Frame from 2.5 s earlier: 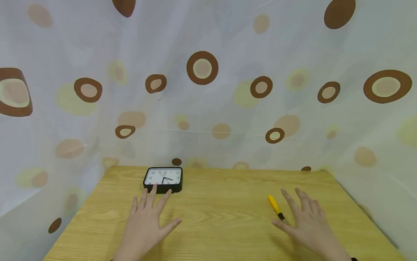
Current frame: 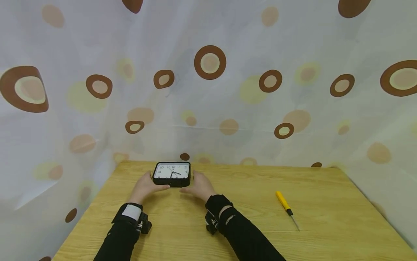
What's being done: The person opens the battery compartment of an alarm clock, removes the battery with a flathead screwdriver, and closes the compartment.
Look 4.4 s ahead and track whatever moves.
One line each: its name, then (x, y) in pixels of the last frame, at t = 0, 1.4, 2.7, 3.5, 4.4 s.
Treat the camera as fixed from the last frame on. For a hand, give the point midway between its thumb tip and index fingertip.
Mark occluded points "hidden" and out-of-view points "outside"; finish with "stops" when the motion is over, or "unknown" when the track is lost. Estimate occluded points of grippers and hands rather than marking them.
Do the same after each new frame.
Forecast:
black alarm clock: (172, 174) (174, 175) (217, 178) (231, 203) (231, 215)
left hand: (166, 177) (169, 177) (208, 181) (221, 206) (220, 218)
right hand: (193, 178) (195, 179) (239, 182) (252, 209) (252, 221)

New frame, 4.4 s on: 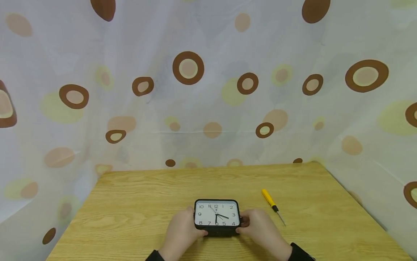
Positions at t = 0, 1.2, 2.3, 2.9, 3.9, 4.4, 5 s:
black alarm clock: (217, 217) (218, 217) (219, 217) (227, 206) (230, 209) (224, 204) (222, 206)
left hand: (208, 221) (220, 207) (229, 215) (232, 201) (235, 196) (227, 194) (213, 201)
right hand: (240, 221) (243, 220) (243, 220) (240, 212) (237, 219) (241, 208) (245, 202)

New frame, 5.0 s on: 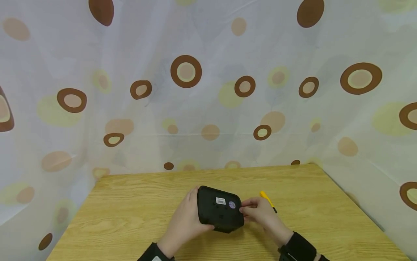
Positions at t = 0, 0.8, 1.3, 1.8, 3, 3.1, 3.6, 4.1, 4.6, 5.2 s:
black alarm clock: (220, 209) (217, 221) (217, 223) stops
black battery cover: (221, 219) (215, 225) (215, 228) (215, 228) (212, 229) (212, 229) (212, 229) (209, 229) stops
left hand: (212, 203) (208, 215) (208, 218) stops
right hand: (243, 205) (240, 211) (239, 212) (239, 212) (222, 219) (220, 223) (218, 225) (217, 227) (220, 227) (221, 226)

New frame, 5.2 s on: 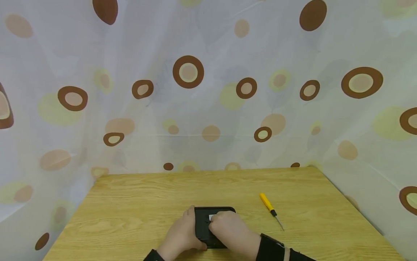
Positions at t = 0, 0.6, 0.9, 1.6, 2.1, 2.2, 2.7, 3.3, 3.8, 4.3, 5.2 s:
black battery cover: (207, 231) hidden hidden hidden hidden hidden (208, 228) (209, 223) (220, 211) (230, 199) (246, 208)
right hand: (221, 227) (219, 228) (219, 228) (219, 229) (219, 228) (219, 228) (221, 227) (221, 219) (230, 208) (241, 202) (258, 209)

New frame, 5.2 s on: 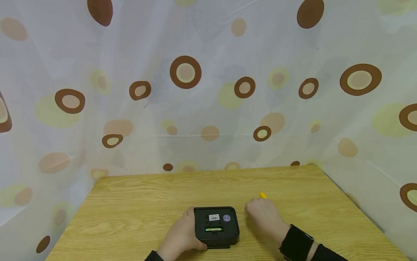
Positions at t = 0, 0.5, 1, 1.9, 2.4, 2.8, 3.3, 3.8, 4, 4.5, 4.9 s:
black battery cover: (246, 208) (247, 213) hidden hidden hidden (253, 217) stops
right hand: (258, 209) (257, 211) (256, 213) (255, 213) (255, 214) (255, 210) (264, 199) (269, 199) (270, 200) (267, 199) (267, 196)

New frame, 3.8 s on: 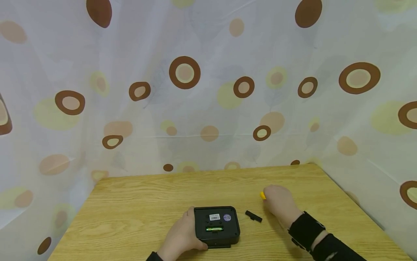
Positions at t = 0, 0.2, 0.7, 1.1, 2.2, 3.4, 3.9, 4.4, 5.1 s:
yellow-handled flathead screwdriver: (263, 196) (263, 196) (263, 196) (261, 195) (269, 198) (266, 189) (269, 187) (275, 188) (277, 193)
right hand: (269, 198) (270, 199) (267, 198) (268, 195) (267, 192) (268, 171) (275, 167) (281, 167) (286, 171)

